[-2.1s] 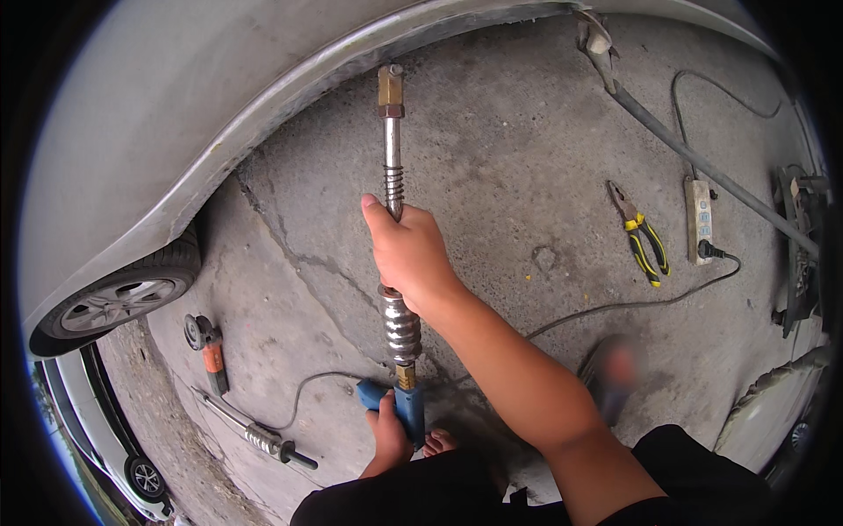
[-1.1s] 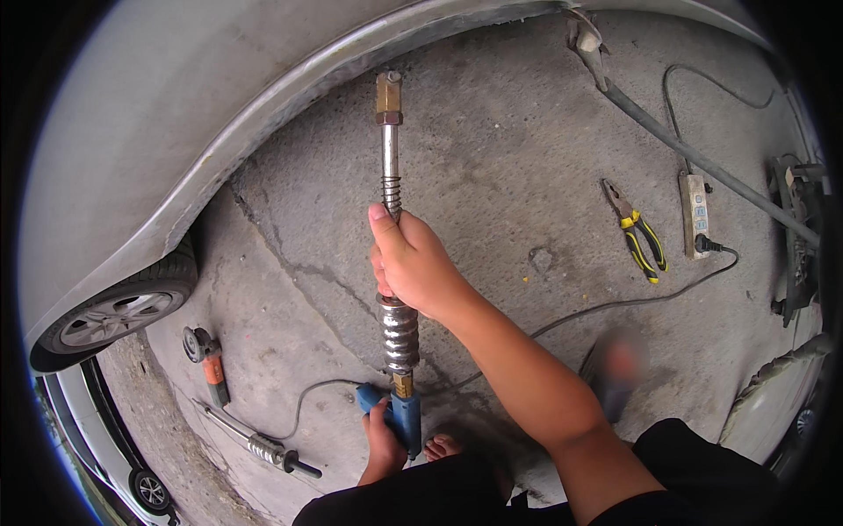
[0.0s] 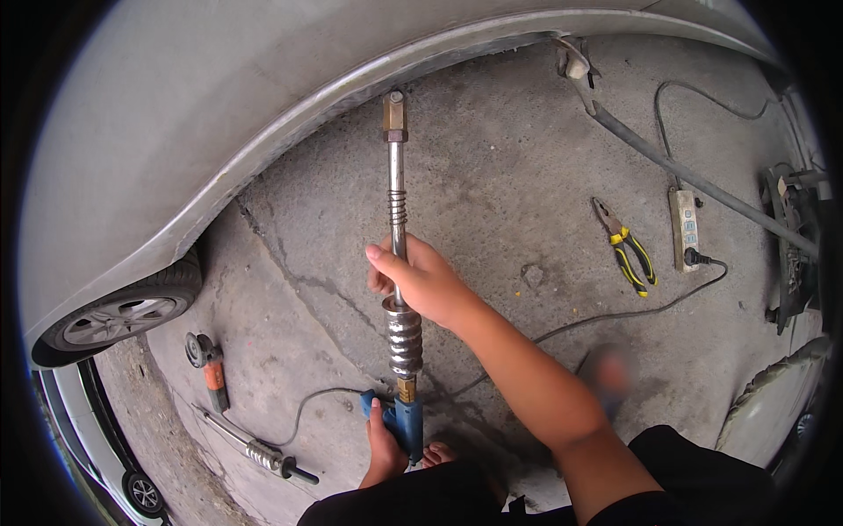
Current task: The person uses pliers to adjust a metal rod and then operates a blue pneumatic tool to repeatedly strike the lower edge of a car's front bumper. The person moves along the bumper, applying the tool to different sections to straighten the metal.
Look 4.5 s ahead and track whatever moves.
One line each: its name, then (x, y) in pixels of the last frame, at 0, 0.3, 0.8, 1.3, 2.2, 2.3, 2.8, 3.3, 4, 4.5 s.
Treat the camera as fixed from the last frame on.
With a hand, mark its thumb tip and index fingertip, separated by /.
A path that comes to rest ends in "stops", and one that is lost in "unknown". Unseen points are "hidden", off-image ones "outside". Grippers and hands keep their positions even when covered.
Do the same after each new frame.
slide-hammer dent puller with blue grip: (400, 279) (408, 278) (395, 279) (404, 287) (404, 274) (403, 272) (406, 273) (408, 273) (398, 275) (362, 272)
left hand: (371, 404)/(395, 401) (373, 404)/(387, 407) (369, 408)/(370, 411) (380, 413)/(377, 419) (376, 406)/(375, 409) (376, 405)/(375, 408) (381, 401)/(376, 406) (382, 400)/(377, 404) (364, 398)/(369, 403) (359, 409)/(364, 411)
right hand: (366, 256)/(379, 275) (364, 237)/(378, 252) (385, 204)/(396, 256) (387, 246)/(391, 274) (383, 229)/(388, 257) (382, 229)/(387, 257) (382, 229)/(390, 258) (383, 230)/(389, 256) (362, 283)/(374, 292) (389, 209)/(394, 269)

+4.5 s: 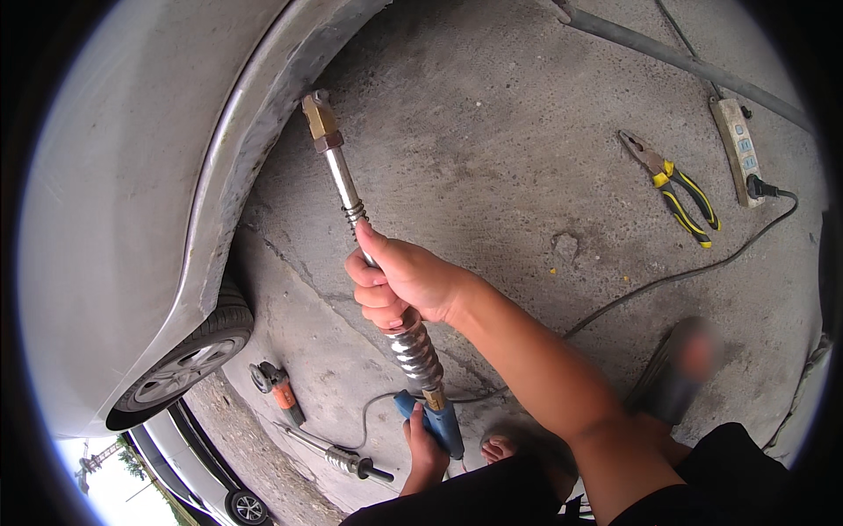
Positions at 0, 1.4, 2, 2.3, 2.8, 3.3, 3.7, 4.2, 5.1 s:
slide-hammer dent puller with blue grip: (382, 279) (409, 271) (411, 270) (420, 269) (405, 279) (429, 274) (415, 271) (418, 268) (421, 268)
left hand: (417, 409)/(426, 407) (435, 401)/(443, 400) (427, 400)/(444, 396) (432, 398)/(449, 393) (430, 401)/(448, 397) (435, 402)/(452, 399) (440, 396)/(450, 397) stops
right hand: (360, 222)/(388, 283) (359, 248)/(383, 280) (347, 255)/(374, 276) (364, 296)/(397, 305) (350, 227)/(385, 277) (374, 235)/(400, 272) (358, 233)/(387, 270) stops

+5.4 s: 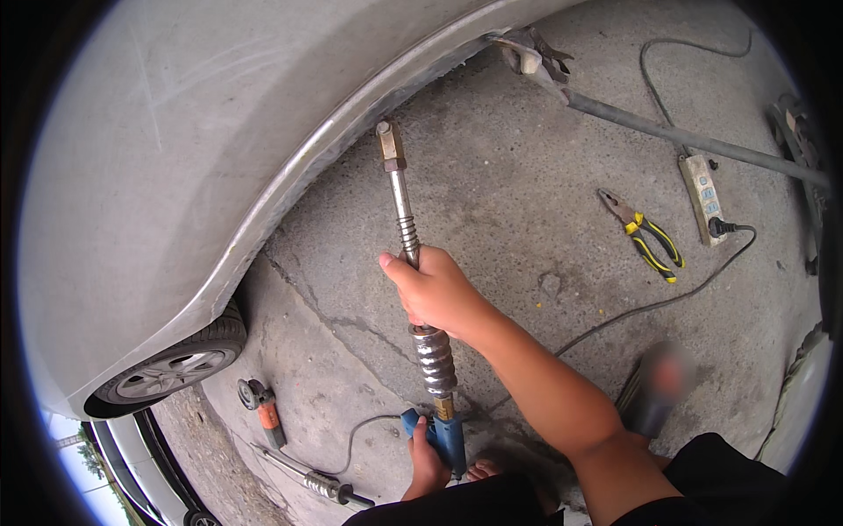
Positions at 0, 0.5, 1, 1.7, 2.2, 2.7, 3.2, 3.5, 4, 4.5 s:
slide-hammer dent puller with blue grip: (420, 299) (434, 299) (434, 296) (434, 302) (432, 297) (435, 294) (437, 295) (443, 297) (448, 301) (428, 320)
left hand: (419, 421)/(437, 416) (427, 421)/(434, 422) (431, 425)/(444, 423) (429, 426)/(444, 425) (436, 422)/(451, 423) (438, 422)/(450, 424) (430, 424)/(445, 422) (436, 422)/(452, 420) (440, 423)/(448, 428) (425, 427)/(442, 440)
right hand: (382, 262)/(402, 288) (391, 308)/(402, 318) (424, 230)/(441, 285) (407, 260)/(418, 291) (401, 257)/(410, 288) (404, 255)/(413, 286) (394, 269)/(414, 287) (385, 247)/(402, 255) (405, 246)/(421, 269) (385, 224)/(414, 269)

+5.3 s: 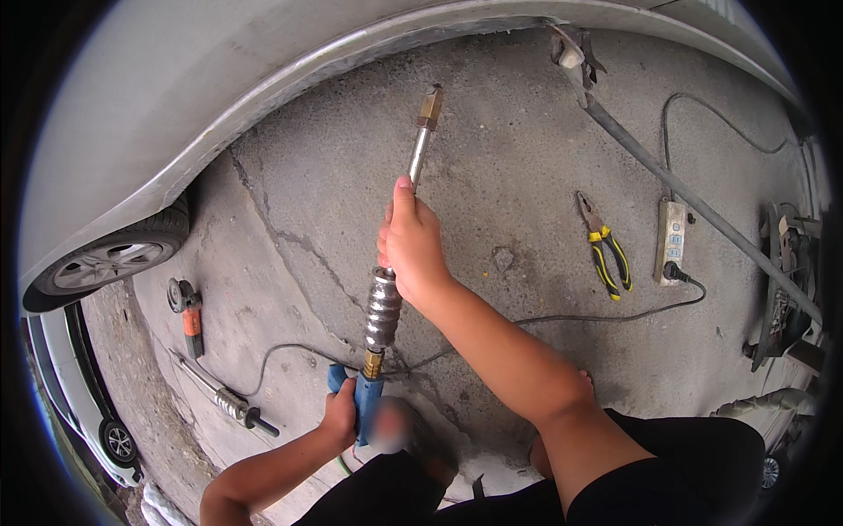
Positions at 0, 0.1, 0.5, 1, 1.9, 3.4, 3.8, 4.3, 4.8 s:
slide-hammer dent puller with blue grip: (391, 266) (398, 270) (465, 302) (402, 261) (367, 243) (404, 243) (401, 242) (417, 259) (412, 239)
left hand: (353, 379)/(364, 389) (351, 378)/(361, 387) (390, 395)/(376, 402) (333, 368)/(328, 375) (336, 368)/(328, 377) (357, 366)/(346, 374) (362, 366)/(348, 373) (362, 375)/(349, 384) (356, 360)/(341, 370)
right hand: (405, 181)/(399, 225) (403, 187)/(404, 224) (470, 224)/(467, 257) (432, 198)/(420, 234) (379, 169)/(373, 206) (414, 156)/(414, 212) (405, 156)/(409, 212) (405, 193)/(414, 227) (400, 174)/(414, 208)

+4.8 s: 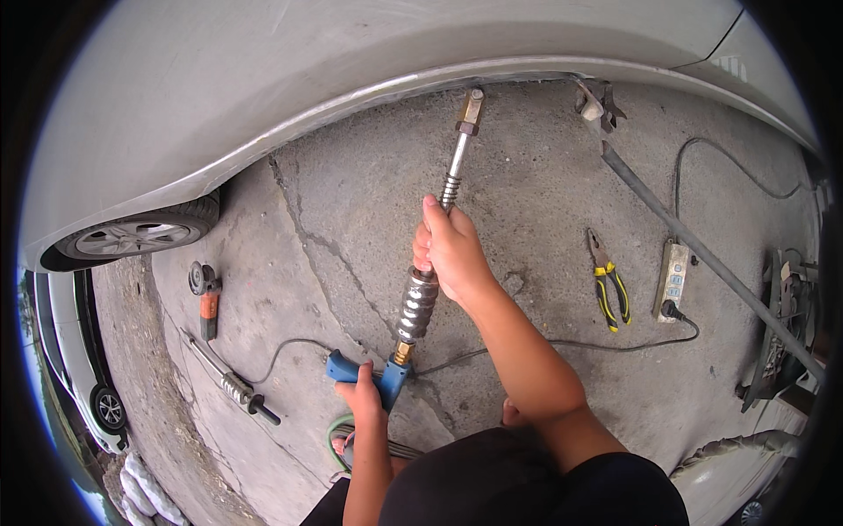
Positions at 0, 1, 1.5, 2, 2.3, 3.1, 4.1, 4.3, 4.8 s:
slide-hammer dent puller with blue grip: (431, 254) (432, 251) (439, 250) (451, 254) (451, 253) (473, 334) (459, 271) (446, 269) (439, 263)
left hand: (366, 361)/(351, 368) (366, 360)/(355, 367) (364, 354)/(351, 366) (382, 360)/(363, 372) (386, 363)/(363, 375) (383, 378)/(352, 393) (388, 370)/(371, 381) (383, 366)/(371, 375) (381, 364)/(363, 374)
right hand: (427, 197)/(436, 229) (415, 211)/(428, 227) (408, 202)/(420, 216) (419, 240)/(428, 254) (436, 194)/(455, 228) (500, 260)/(510, 286) (463, 211)/(466, 240) (450, 206)/(456, 232) (438, 195)/(448, 222)

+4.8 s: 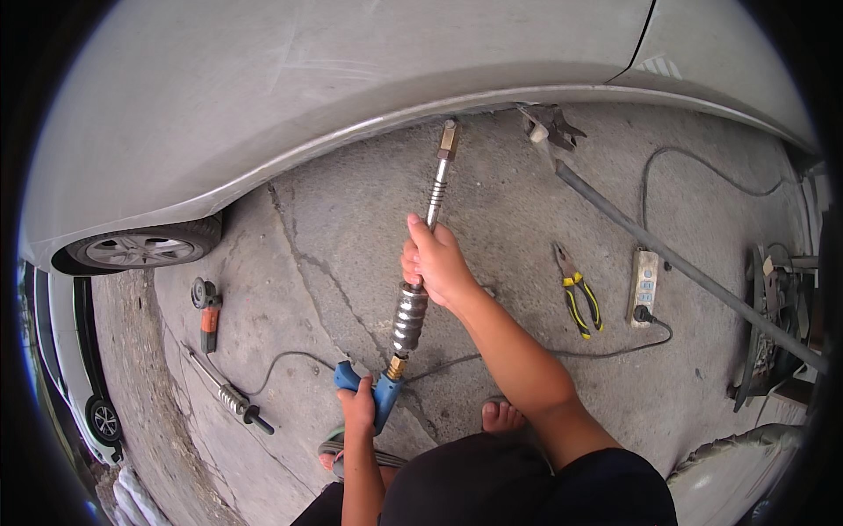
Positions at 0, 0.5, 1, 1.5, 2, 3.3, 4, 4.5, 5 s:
right hand: (409, 217)/(420, 240) (407, 218)/(418, 241) (406, 218)/(416, 240) (403, 220)/(413, 242) (398, 209)/(407, 219) (412, 221)/(418, 246) (395, 246)/(394, 254) (391, 276)/(399, 281) (428, 222)/(446, 247)

